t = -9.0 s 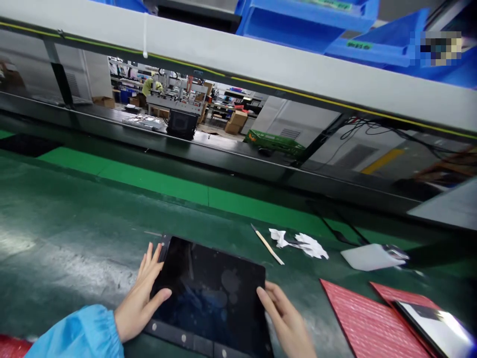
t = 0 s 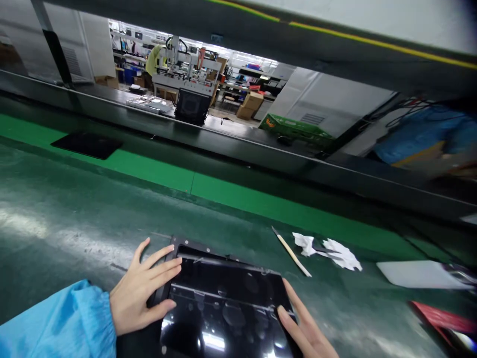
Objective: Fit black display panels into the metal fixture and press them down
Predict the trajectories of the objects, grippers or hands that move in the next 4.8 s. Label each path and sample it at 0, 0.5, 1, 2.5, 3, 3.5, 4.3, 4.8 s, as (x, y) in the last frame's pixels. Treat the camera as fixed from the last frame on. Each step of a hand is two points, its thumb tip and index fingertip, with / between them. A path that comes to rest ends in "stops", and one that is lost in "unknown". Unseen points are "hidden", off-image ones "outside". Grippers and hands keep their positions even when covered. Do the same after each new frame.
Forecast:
black display panel: (227, 310) (227, 307) (225, 315) (213, 310) (218, 314) (211, 307) (206, 305) (207, 300)
left hand: (170, 295)/(183, 267) (171, 294)/(183, 266) (158, 280)/(176, 260) (168, 310)/(180, 279) unknown
right hand: (282, 300)/(283, 277) (278, 298)/(281, 277) (273, 303)/(280, 281) (278, 310)/(273, 294) (288, 303)/(268, 277) (294, 312)/(271, 286) outside/(290, 306) (298, 356)/(290, 321)

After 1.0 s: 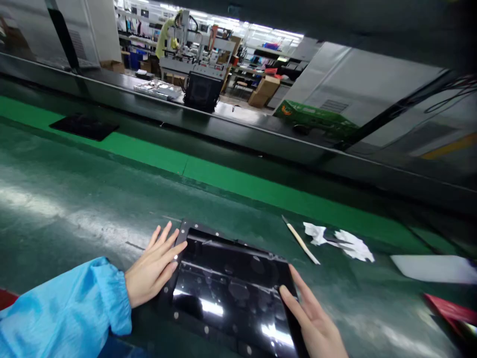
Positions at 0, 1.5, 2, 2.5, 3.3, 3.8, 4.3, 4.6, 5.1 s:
black display panel: (233, 292) (222, 288) (226, 292) (220, 286) (215, 283) (215, 279) (224, 285) (223, 283) (235, 289)
left hand: (171, 258)/(188, 241) (180, 285)/(192, 258) unknown
right hand: (282, 283)/(290, 266) (287, 290)/(282, 277) (296, 285)/(277, 261) (302, 294)/(280, 270) (283, 351)/(298, 288) (304, 331)/(297, 301) (260, 261)/(243, 246) (255, 256)/(238, 243) (273, 255)/(261, 247)

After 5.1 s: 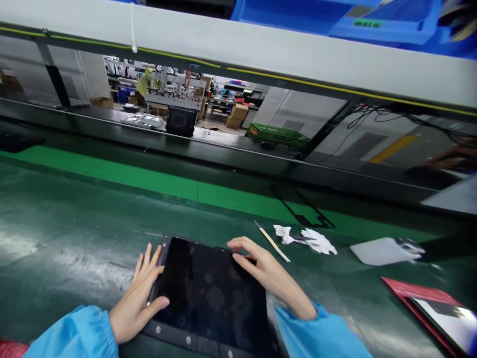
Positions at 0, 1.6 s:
black display panel: (212, 293) (220, 174)
black display panel: (451, 324) outside
left hand: (164, 292)/(168, 266) (262, 196)/(257, 189)
right hand: (236, 253)/(228, 248) outside

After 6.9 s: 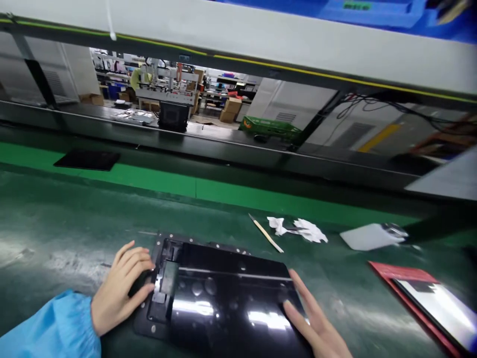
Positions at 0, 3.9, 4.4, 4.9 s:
black display panel: (235, 300) (219, 272) (219, 274) (201, 289)
right hand: (279, 288)/(284, 265) (248, 278)/(260, 253) (248, 280)/(259, 253) (251, 276)/(258, 253)

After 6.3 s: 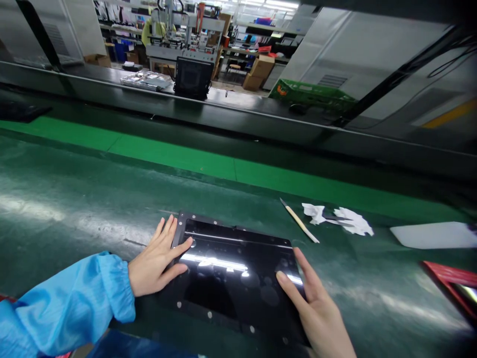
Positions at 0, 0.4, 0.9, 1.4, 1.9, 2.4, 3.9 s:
left hand: (181, 261)/(193, 239) (176, 258)/(194, 239) (175, 260)/(193, 239) (176, 263)/(193, 240) (174, 277)/(191, 240) stops
right hand: (280, 266)/(294, 247) (278, 267)/(286, 253) (277, 270)/(286, 255) (274, 270)/(284, 255) stops

